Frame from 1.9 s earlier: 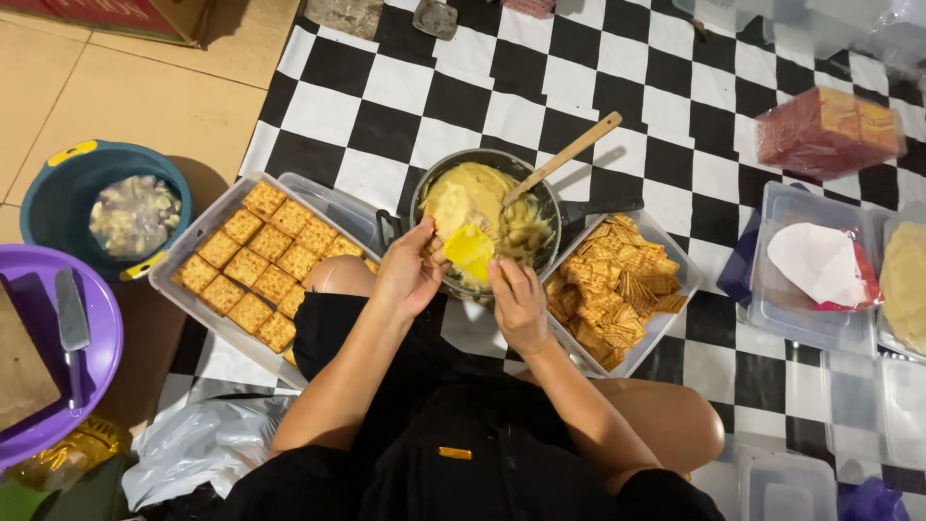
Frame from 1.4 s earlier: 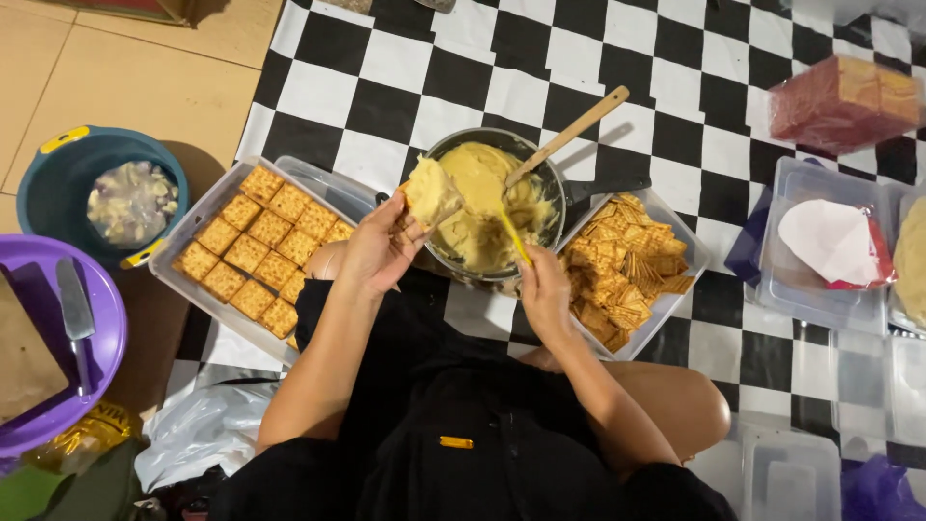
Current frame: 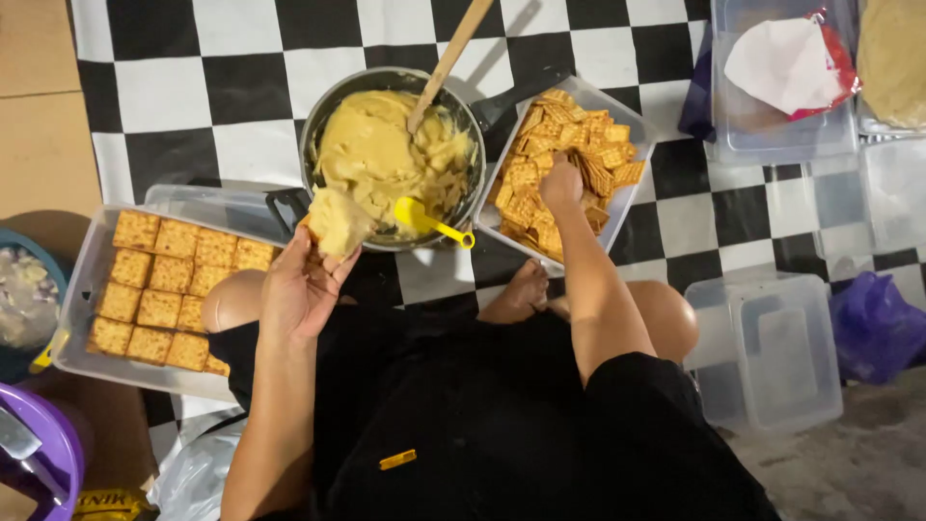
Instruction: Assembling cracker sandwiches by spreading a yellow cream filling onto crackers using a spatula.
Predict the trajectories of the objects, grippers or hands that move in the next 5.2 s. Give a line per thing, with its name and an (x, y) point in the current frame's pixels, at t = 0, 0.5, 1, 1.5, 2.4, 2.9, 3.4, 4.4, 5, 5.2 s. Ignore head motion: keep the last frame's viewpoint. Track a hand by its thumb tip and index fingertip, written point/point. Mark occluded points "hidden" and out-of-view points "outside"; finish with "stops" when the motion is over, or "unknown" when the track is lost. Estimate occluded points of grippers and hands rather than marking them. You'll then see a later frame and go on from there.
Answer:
yellow spatula: (428, 221) (428, 221) (428, 221) (428, 221) hidden hidden hidden (424, 225) (426, 212) (454, 195)
square cracker with cream: (336, 224) (366, 204) (389, 211) (379, 245) (385, 231) (377, 234) (373, 238) (346, 238) (346, 234) (353, 228)
square cracker: hidden hidden (461, 203) (408, 234) (392, 252) (382, 249) (377, 251) (344, 232) (345, 233) (361, 232)
left hand: (298, 232)/(316, 220) (332, 210)/(349, 202) (355, 209)/(372, 207) (349, 223)/(375, 220) (407, 279)/(379, 233) (392, 265)/(372, 242) (381, 257)/(365, 242) (353, 226)/(344, 224) (370, 235)/(350, 224) (374, 235)/(336, 205)
right hand: (545, 178)/(560, 164) (528, 168)/(531, 169) (466, 194)/(466, 175) (411, 234)/(429, 217) (404, 274)/(407, 228) (399, 263)/(403, 232) (394, 254)/(397, 232) (452, 240)/(453, 225) (431, 232)/(442, 209) (462, 228)/(458, 219)

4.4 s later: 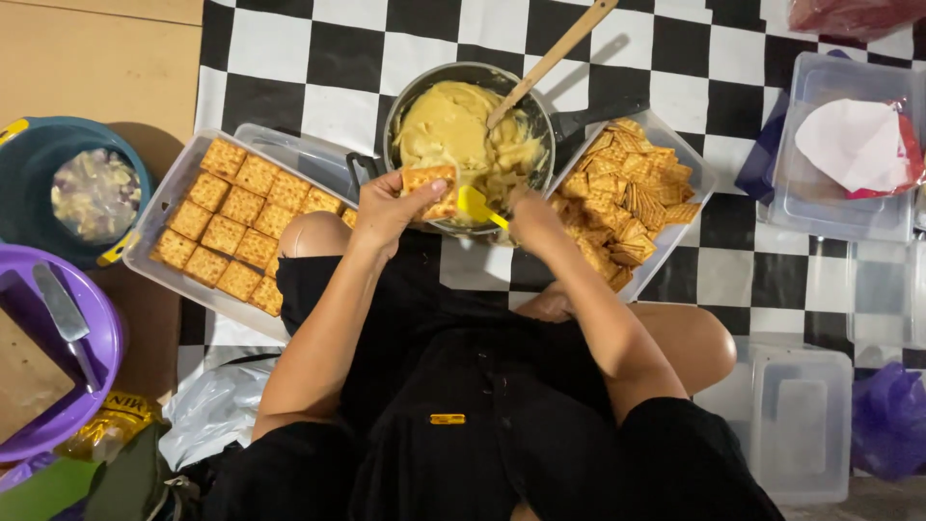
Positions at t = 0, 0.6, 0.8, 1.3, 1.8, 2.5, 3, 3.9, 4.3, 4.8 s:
yellow spatula: (483, 211) (488, 200) (522, 187) (507, 197) (482, 205) (501, 194) (504, 193) (492, 200) (520, 192) (545, 223)
square cracker with cream: (430, 195) (429, 193) (439, 188) (444, 192) (436, 203) (450, 201) (451, 197) (447, 202) (456, 200) (444, 203)
square cracker: (430, 190) (429, 192) (445, 193) (446, 201) (438, 209) (454, 208) (455, 203) (450, 208) (458, 208) (445, 210)
left hand: (442, 185)/(429, 183) (452, 197)/(433, 186) (456, 198)/(428, 164) (455, 204)/(446, 176) (451, 211)/(445, 181) (453, 216)/(450, 192) (463, 213)/(452, 184) (465, 212)/(454, 187) (475, 209)/(461, 187) (467, 215)/(445, 192)
right hand: (511, 229)/(514, 216) (494, 216)/(507, 199) (526, 217)/(525, 208) (513, 211)/(517, 230) (486, 219)/(511, 220) (503, 205)/(524, 214) (507, 201)/(524, 214) (499, 207)/(517, 217) (525, 199)/(537, 208) (550, 227)/(561, 234)

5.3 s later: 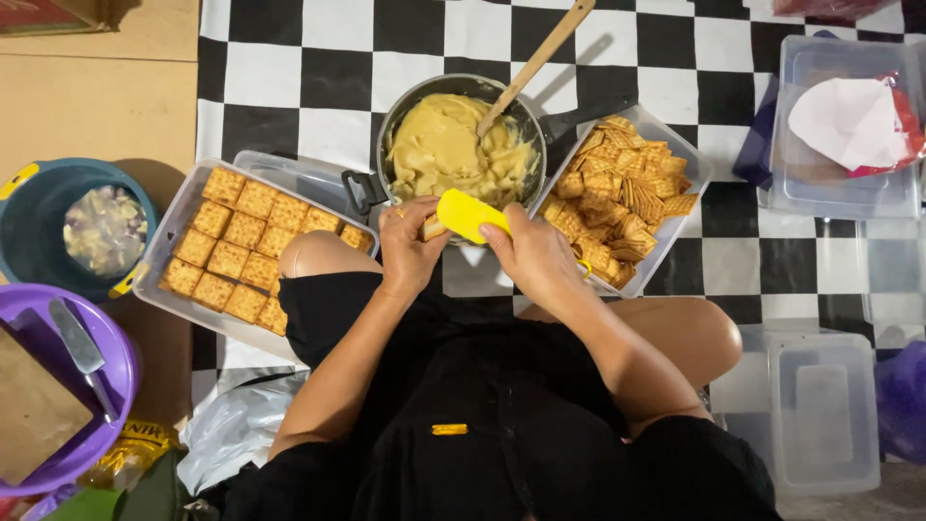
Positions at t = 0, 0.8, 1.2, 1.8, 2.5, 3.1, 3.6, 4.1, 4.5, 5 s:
yellow spatula: (479, 219) (529, 202) (534, 197) (472, 219) (531, 186) (540, 200) (485, 214) (489, 213) (538, 196) (511, 200)
square cracker with cream: (434, 224) (411, 213) (440, 219) (431, 224) (445, 214) (441, 223) (439, 222) (440, 223) (446, 215) (444, 214)
square cracker: (435, 232) (410, 215) (443, 225) (434, 230) (448, 221) (445, 229) (441, 228) (443, 229) (449, 221) (447, 221)
left hand: (458, 224)/(447, 206) (436, 215)/(409, 204) (456, 231)/(435, 207) (454, 231)/(444, 211) (457, 226)/(439, 205) (460, 238)/(440, 214) (456, 229)/(443, 210) stops
right hand: (486, 230)/(510, 232) (532, 209)/(545, 218) (540, 203)/(556, 210) (477, 227)/(499, 232) (534, 193)/(546, 203) (543, 206)/(555, 217) (488, 222)/(508, 228) (491, 223)/(513, 229) (541, 202)/(549, 213) (509, 209)/(526, 216)

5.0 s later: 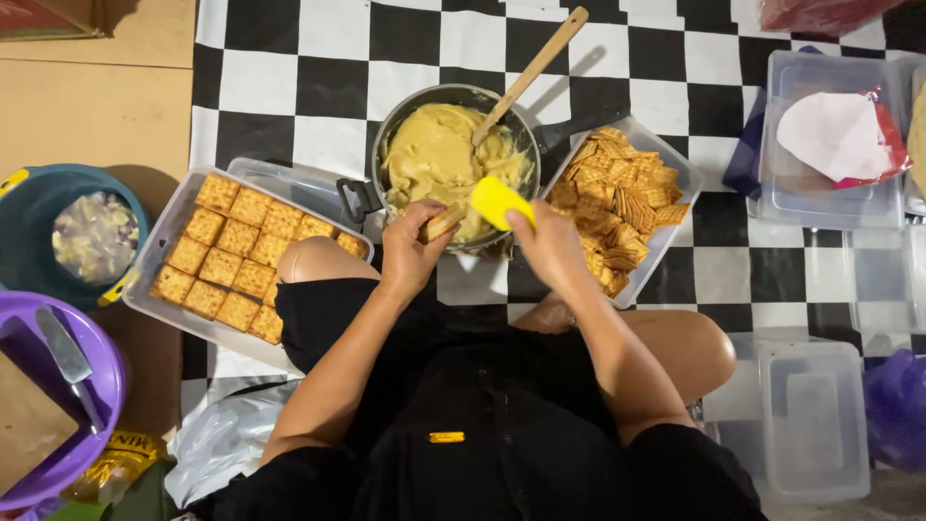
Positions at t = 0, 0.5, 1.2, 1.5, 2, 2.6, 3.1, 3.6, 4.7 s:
yellow spatula: (508, 207) (502, 205) (560, 217) (494, 205) (458, 224) (534, 202) (525, 196) (494, 204) (482, 219)
square cracker with cream: (441, 220) (443, 221) (411, 210) (419, 212) (416, 222) (407, 216) (424, 222) (423, 223) (433, 228)
square cracker: (444, 227) (445, 227) (417, 215) (422, 218) (419, 228) (412, 220) (426, 229) (427, 229) (436, 234)
left hand: (458, 230)/(443, 213) (460, 230)/(445, 216) (430, 224)/(400, 203) (435, 220)/(419, 201) (434, 226)/(423, 212) (428, 223)/(403, 210) (449, 234)/(430, 213) (442, 232)/(427, 214) (450, 236)/(440, 216)
right hand: (506, 216)/(523, 223) (501, 212)/(522, 219) (564, 218)/(580, 229) (492, 213)/(512, 216) (459, 233)/(488, 235) (538, 205)/(550, 215) (522, 204)/(542, 213) (493, 211)/(514, 218) (486, 230)/(504, 237)

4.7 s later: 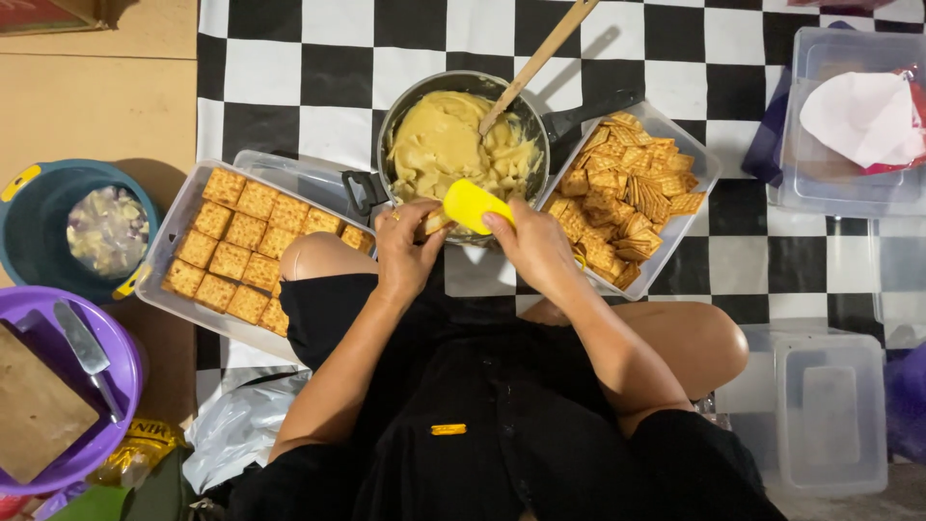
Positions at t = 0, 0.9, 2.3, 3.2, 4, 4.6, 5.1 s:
yellow spatula: (483, 210) (512, 188) (468, 222) (552, 204) (490, 196) (558, 211) (503, 196)
square cracker with cream: (434, 220) (415, 210) (420, 224) (417, 210) (431, 215) (411, 206) (439, 219)
square cracker: (437, 226) (421, 212) (424, 230) (420, 216) (434, 221) (402, 211) (440, 231)
left hand: (452, 228)/(440, 207) (437, 214)/(402, 202) (440, 222)/(426, 205) (439, 222)/(419, 201) (444, 217)/(436, 203) (387, 200)/(402, 205) (461, 241)/(441, 215)
right hand: (487, 221)/(507, 227) (516, 198)/(531, 200) (469, 236)/(496, 237) (555, 207)/(569, 215) (489, 205)/(510, 212) (563, 212)/(577, 221) (463, 231)/(487, 195)

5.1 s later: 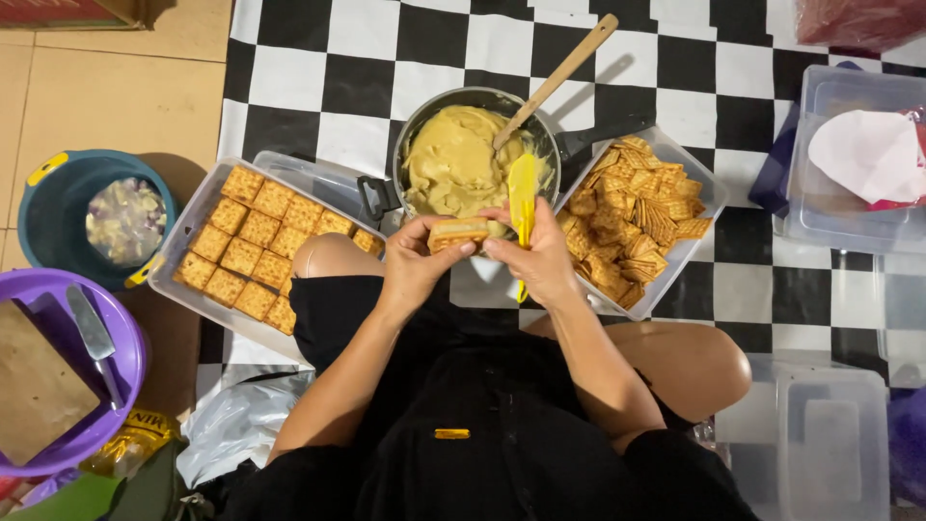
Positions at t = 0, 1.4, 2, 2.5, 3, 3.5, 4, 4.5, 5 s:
yellow spatula: (522, 210) (511, 219) (557, 212) (501, 217) (512, 216) (557, 206) (518, 210) (522, 207) (562, 209)
square cracker with cream: (459, 229) (455, 228) (435, 220) (446, 227) (458, 226) (446, 220) (454, 227) (461, 224) (403, 202)
square cracker: (459, 240) (459, 234) (432, 225) (448, 233) (460, 232) (447, 228) (457, 233) (464, 231) (393, 206)
left hand: (479, 251)/(460, 225) (463, 232)/(456, 220) (460, 235)/(428, 205) (465, 236)/(449, 215) (465, 238)/(459, 215) (478, 238)/(445, 207) (468, 237)/(462, 216) (474, 237)/(462, 218) (372, 195)/(395, 200)
right hand: (482, 241)/(506, 209) (512, 235)/(530, 238) (558, 218)/(572, 227) (508, 227)/(522, 234) (514, 225)/(527, 232) (558, 212)/(564, 225) (520, 221)/(535, 227) (525, 219)/(540, 222) (568, 212)/(582, 220)

